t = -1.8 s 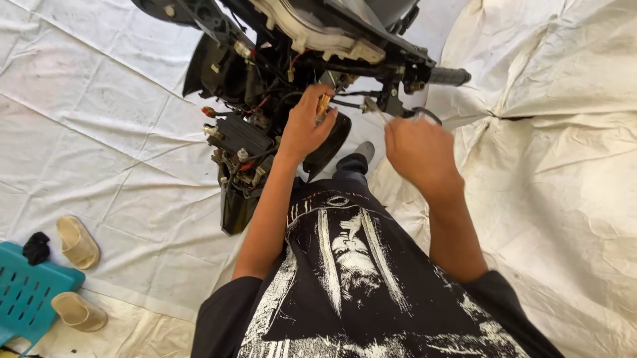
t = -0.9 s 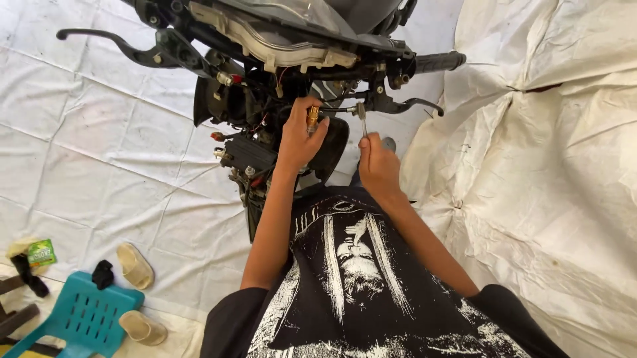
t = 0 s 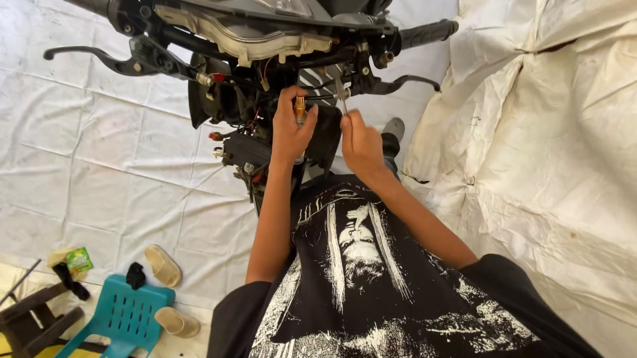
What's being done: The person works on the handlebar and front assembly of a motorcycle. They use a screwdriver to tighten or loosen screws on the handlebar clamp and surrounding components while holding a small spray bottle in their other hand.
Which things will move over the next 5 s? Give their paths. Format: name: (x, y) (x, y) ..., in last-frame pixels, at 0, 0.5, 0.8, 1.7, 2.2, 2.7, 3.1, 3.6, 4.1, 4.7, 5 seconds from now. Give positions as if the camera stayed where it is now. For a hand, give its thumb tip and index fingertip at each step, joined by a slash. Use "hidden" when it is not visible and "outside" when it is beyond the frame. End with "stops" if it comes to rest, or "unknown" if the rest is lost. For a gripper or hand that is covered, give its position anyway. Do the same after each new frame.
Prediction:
small clear spray bottle with gold top: (300, 115) (303, 123) (302, 122) (299, 122) (301, 122) (319, 128) (324, 132) (320, 127) (320, 124) (313, 132) (306, 155)
clear-handled toothbrush-like tool: (343, 105) (350, 117) (347, 116) (347, 119) (345, 120) (338, 119) (353, 117) (351, 117) (338, 121) (340, 116) (337, 120)
left hand: (313, 107)/(304, 95) (314, 112)/(305, 98) (313, 112)/(305, 100) (311, 111)/(304, 98) (312, 112)/(304, 99) (334, 116)/(325, 108) (342, 123)/(333, 107) (334, 117)/(325, 105) (334, 115)/(324, 103) (329, 119)/(313, 108) (316, 132)/(300, 120)
right hand: (347, 120)/(347, 129) (349, 128)/(348, 139) (352, 128)/(352, 139) (349, 132)/(350, 142) (350, 132)/(351, 142) (345, 132)/(347, 140) (355, 128)/(355, 138) (356, 128)/(355, 139) (346, 130)/(347, 137) stops

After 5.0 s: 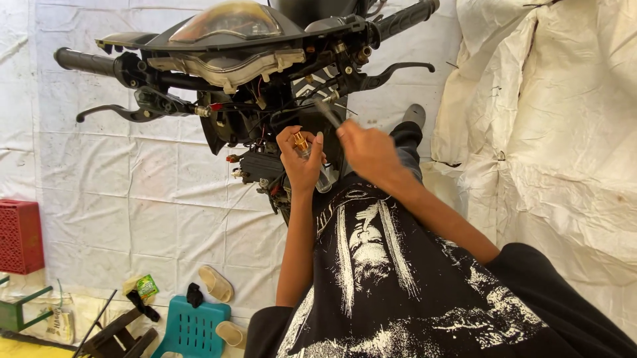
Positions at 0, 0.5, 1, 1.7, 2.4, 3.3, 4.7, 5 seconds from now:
small clear spray bottle with gold top: (312, 161) (316, 171) (312, 171) (314, 167) (322, 156) (324, 153) (324, 144) (328, 139)
clear-handled toothbrush-like tool: (335, 120) (341, 114) (334, 117) (342, 111) (361, 99) (359, 97) (367, 98) (366, 100)
left hand: (317, 137)/(299, 129) (320, 147)/(301, 133) (306, 148)/(287, 136) (316, 148)/(297, 134) (336, 144)/(320, 128) (332, 131)/(318, 123) (339, 127)/(322, 118) (343, 122)/(327, 113)
right hand: (343, 127)/(351, 134) (347, 122)/(354, 128) (340, 124)/(347, 133) (350, 118)/(356, 120) (365, 100)/(366, 101) (361, 95)/(367, 88) (357, 99)/(368, 92) (364, 98)/(372, 93)

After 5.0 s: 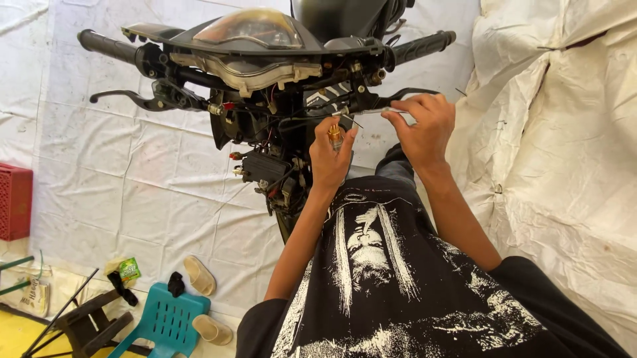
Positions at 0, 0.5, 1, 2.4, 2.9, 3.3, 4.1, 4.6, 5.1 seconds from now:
small clear spray bottle with gold top: (336, 142) (334, 143) (328, 151) (305, 161) (325, 168) (337, 180) (327, 178) (309, 176) (301, 187)
clear-handled toothbrush-like tool: (380, 110) (371, 115) (388, 108) (377, 91) (378, 86) (359, 78) (365, 63) (382, 66) (394, 64)
left hand: (354, 128)/(339, 117) (352, 131)/(336, 122) (346, 137)/(324, 125) (319, 139)/(296, 132) (331, 143)/(308, 138) (333, 158)/(309, 156) (329, 158)/(301, 145) (319, 169)/(304, 149) (316, 184)/(305, 163)
right hand: (378, 108)/(387, 105) (370, 113)/(379, 110) (379, 111)/(389, 106) (369, 91)/(382, 86) (380, 82)/(389, 77) (371, 76)/(372, 80) (376, 67)/(384, 67) (394, 72)/(395, 75) (406, 72)/(405, 75)

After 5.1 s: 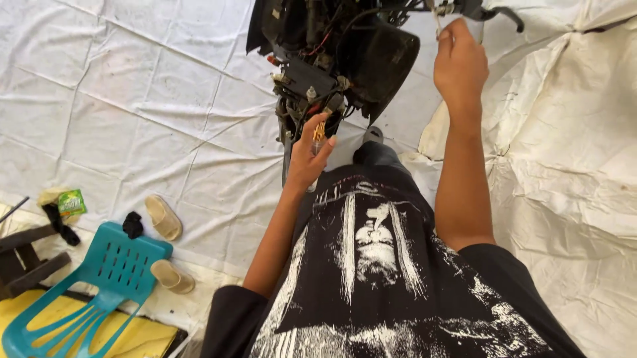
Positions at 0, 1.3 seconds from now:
small clear spray bottle with gold top: (317, 146) (366, 103)
clear-handled toothbrush-like tool: (439, 27) (427, 94)
left hand: (334, 144)/(325, 119) (373, 94)/(364, 78)
right hand: (451, 38)/(446, 42) (440, 107)/(437, 103)

